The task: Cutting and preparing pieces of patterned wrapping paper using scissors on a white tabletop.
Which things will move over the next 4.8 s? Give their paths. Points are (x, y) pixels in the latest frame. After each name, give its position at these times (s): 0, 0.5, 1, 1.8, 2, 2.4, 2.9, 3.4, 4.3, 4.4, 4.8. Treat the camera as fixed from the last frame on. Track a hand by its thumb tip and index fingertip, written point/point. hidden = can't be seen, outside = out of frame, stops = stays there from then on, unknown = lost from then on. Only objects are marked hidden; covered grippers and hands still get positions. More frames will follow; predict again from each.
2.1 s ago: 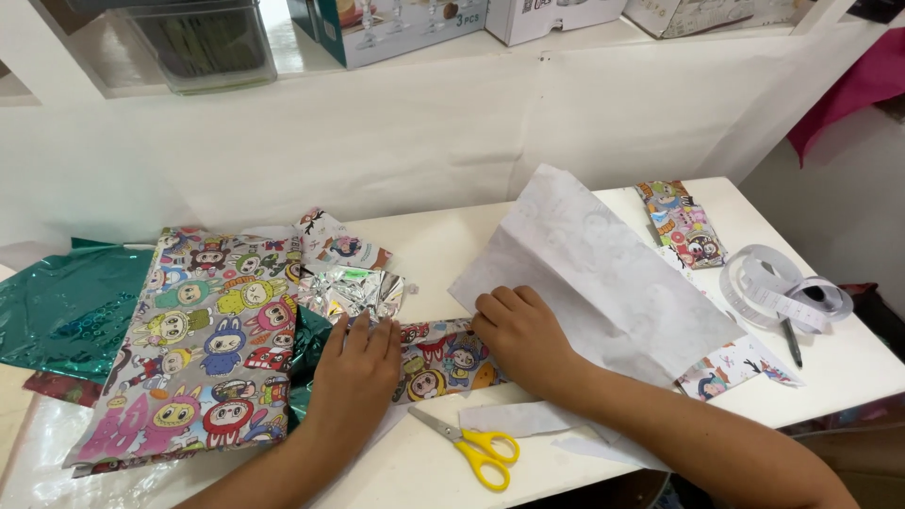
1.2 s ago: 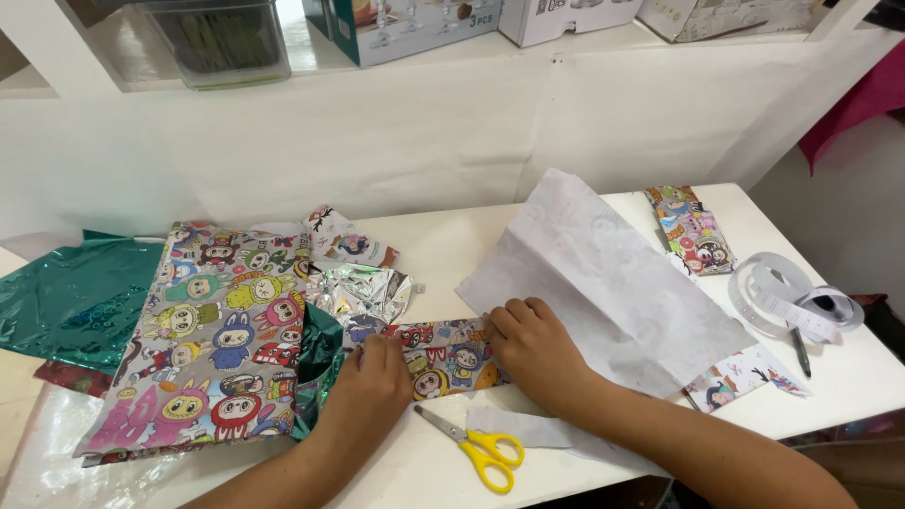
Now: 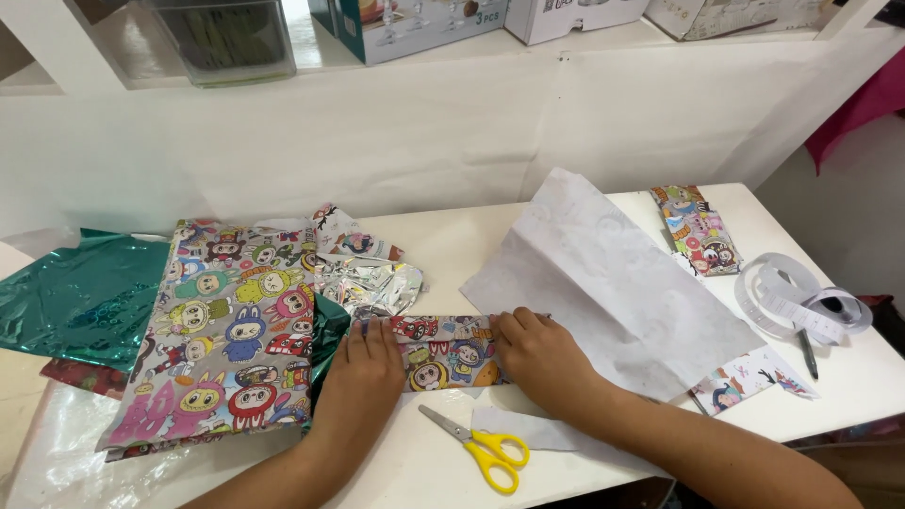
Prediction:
folded strip of cartoon wrapping paper: (447, 352) (446, 350) (445, 351) (450, 346) (450, 345) (449, 345) (450, 347) (449, 353) (457, 343) (458, 352) (466, 371)
left hand: (380, 355)/(385, 323) (373, 354)/(377, 317) (376, 358)/(372, 321) (448, 391)/(445, 336) (447, 390)/(446, 334) (442, 387)/(447, 338) (440, 388)/(444, 340) (443, 394)/(445, 346) (429, 346)/(441, 311) (430, 352)/(448, 315) (464, 348)/(469, 345)
right hand: (509, 349)/(497, 325) (510, 351)/(499, 329) (514, 350)/(499, 325) (531, 322)/(513, 302) (558, 321)/(522, 298) (519, 332)/(498, 323) (512, 329)/(500, 317) (519, 354)/(497, 323) (505, 335)/(491, 322) (504, 342)/(491, 330) (487, 350)/(486, 343)

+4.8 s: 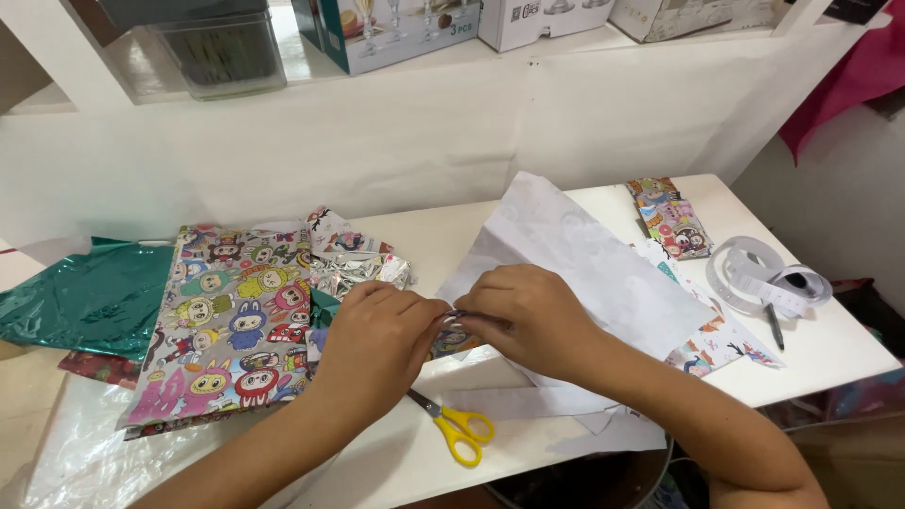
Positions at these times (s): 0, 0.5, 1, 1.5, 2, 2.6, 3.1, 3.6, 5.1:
folded strip of cartoon wrapping paper: (443, 336) (435, 348) (444, 347) (458, 352) (465, 365) (473, 375) (487, 402) (478, 403) (488, 424)
left hand: (440, 317)/(445, 314) (418, 327)/(426, 326) (418, 327)/(419, 327) (427, 335)/(417, 358) (444, 363)/(425, 378) (455, 377)/(431, 389) (472, 368)/(462, 389) (457, 352)/(425, 389) (452, 349)/(431, 388)
right hand: (460, 317)/(459, 311) (478, 325)/(449, 315) (487, 308)/(471, 284) (479, 273)/(489, 263) (482, 264)/(492, 272) (481, 272)/(492, 270) (460, 312)/(489, 313) (459, 309)/(462, 306) (442, 330)/(448, 327)

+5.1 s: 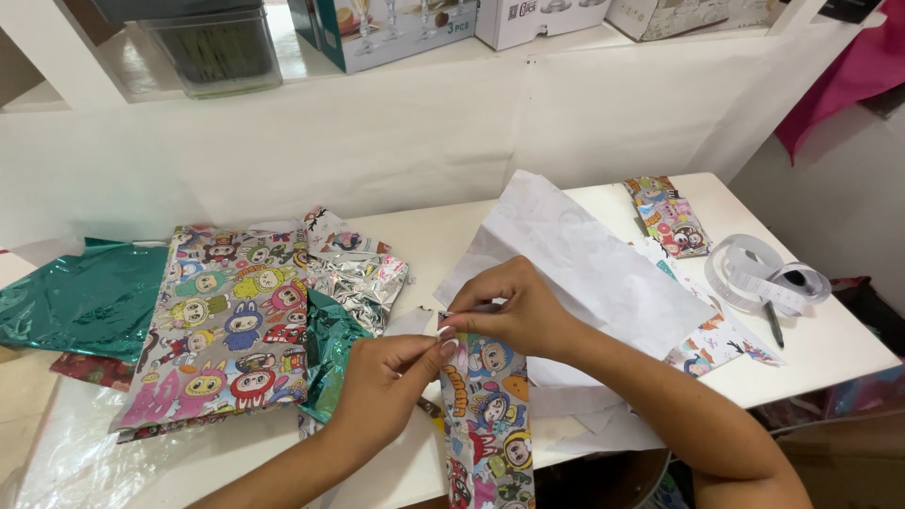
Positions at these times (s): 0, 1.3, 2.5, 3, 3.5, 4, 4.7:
folded strip of cartoon wrapping paper: (488, 421) (492, 420) (498, 411) (497, 408) (504, 424) (512, 439) (469, 396)
left hand: (452, 346)/(430, 385) (456, 348)/(433, 376) (470, 364)/(438, 400) (471, 356)/(435, 390) (468, 384)/(451, 420) (470, 414)/(479, 422) (445, 404)/(419, 447)
right hand: (442, 326)/(447, 324) (442, 322)/(457, 322) (447, 298)/(464, 297) (450, 302)/(460, 294) (457, 312)/(466, 300) (449, 326)/(456, 313) (447, 411)/(516, 273)

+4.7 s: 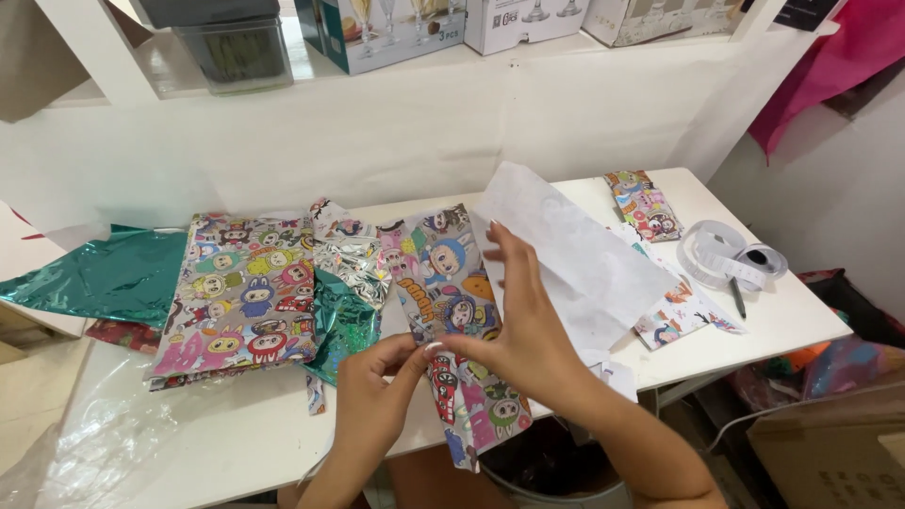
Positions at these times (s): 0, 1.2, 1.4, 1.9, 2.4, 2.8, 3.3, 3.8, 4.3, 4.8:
folded strip of cartoon wrapping paper: (455, 332) (448, 289) (468, 268) (485, 254) (448, 295) (437, 312) (431, 324) (443, 334) (446, 359) (456, 352)
left hand: (436, 344)/(414, 381) (432, 330)/(433, 336) (439, 334)/(448, 340) (466, 368)/(464, 373) (424, 331)/(425, 323) (418, 322)/(405, 347) (387, 312)/(381, 351) (348, 304)/(367, 343) (420, 330)/(389, 369) (415, 351)/(420, 343)
right hand: (436, 339)/(492, 226) (442, 349)/(472, 252) (448, 322)/(498, 241) (456, 311)/(515, 240) (440, 352)/(473, 269) (438, 371)/(456, 284) (456, 386)/(453, 319) (477, 391)/(465, 330) (443, 362)/(448, 294) (483, 311)/(492, 328)

